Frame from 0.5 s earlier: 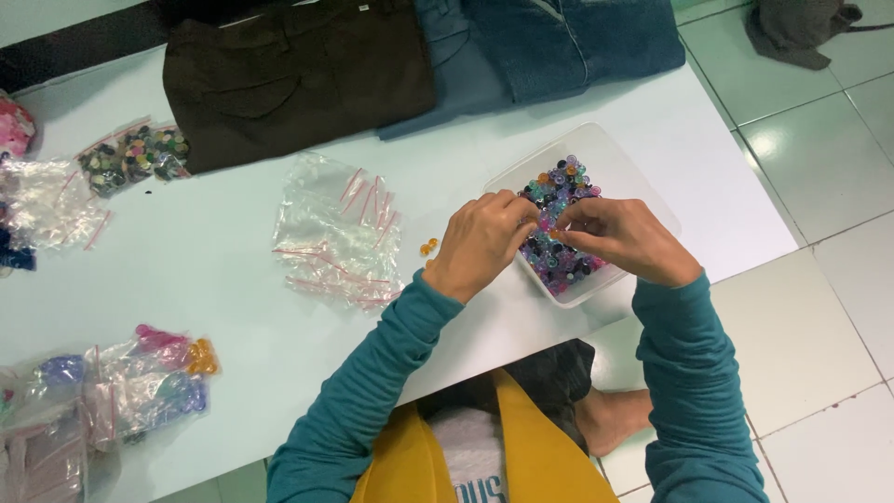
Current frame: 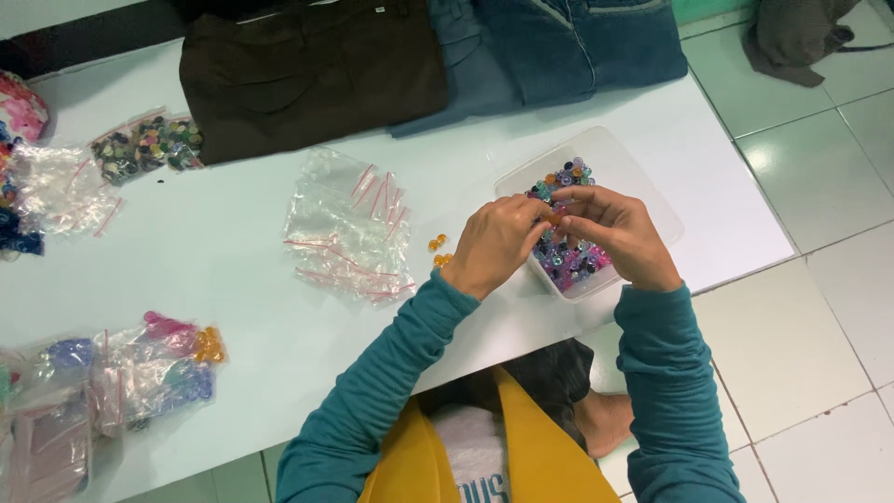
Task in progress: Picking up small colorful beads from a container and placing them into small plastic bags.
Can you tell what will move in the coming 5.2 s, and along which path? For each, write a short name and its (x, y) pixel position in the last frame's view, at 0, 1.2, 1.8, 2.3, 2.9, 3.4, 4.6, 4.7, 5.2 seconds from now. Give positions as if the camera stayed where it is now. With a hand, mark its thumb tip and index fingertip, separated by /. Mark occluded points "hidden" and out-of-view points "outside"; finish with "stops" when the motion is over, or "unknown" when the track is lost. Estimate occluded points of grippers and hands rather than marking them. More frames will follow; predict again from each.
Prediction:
clear plastic container of beads: (588, 214) (588, 214) (588, 214) (588, 214) (594, 212) (590, 214) (581, 232) (585, 229) (585, 218)
orange bead: (555, 218) (453, 276) (443, 281) stops
orange bead: (550, 179) (550, 179) (550, 179) (550, 179) (552, 178) (553, 178) (551, 198) stops
left hand: (545, 224)/(547, 216) (454, 264)/(452, 254) (568, 255)/(564, 248) (554, 228)/(558, 220) (540, 190)/(558, 178) (542, 194)/(557, 186) (553, 201)/(559, 190) stops
right hand: (562, 223)/(554, 191) (497, 284)/(485, 273) (621, 239)/(592, 237) (611, 232)/(599, 223) (581, 225)/(567, 223) (581, 233)/(574, 229) (538, 255)/(536, 245) (521, 283)/(520, 265) (571, 241)/(566, 240)

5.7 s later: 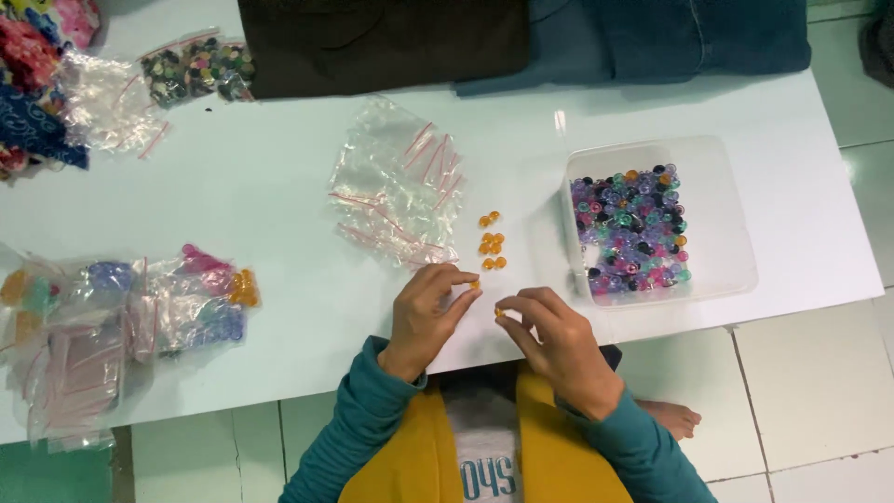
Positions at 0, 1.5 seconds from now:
left hand: (478, 289)/(476, 277) (362, 192)/(357, 171)
right hand: (505, 318)/(498, 305) (399, 147)/(409, 154)

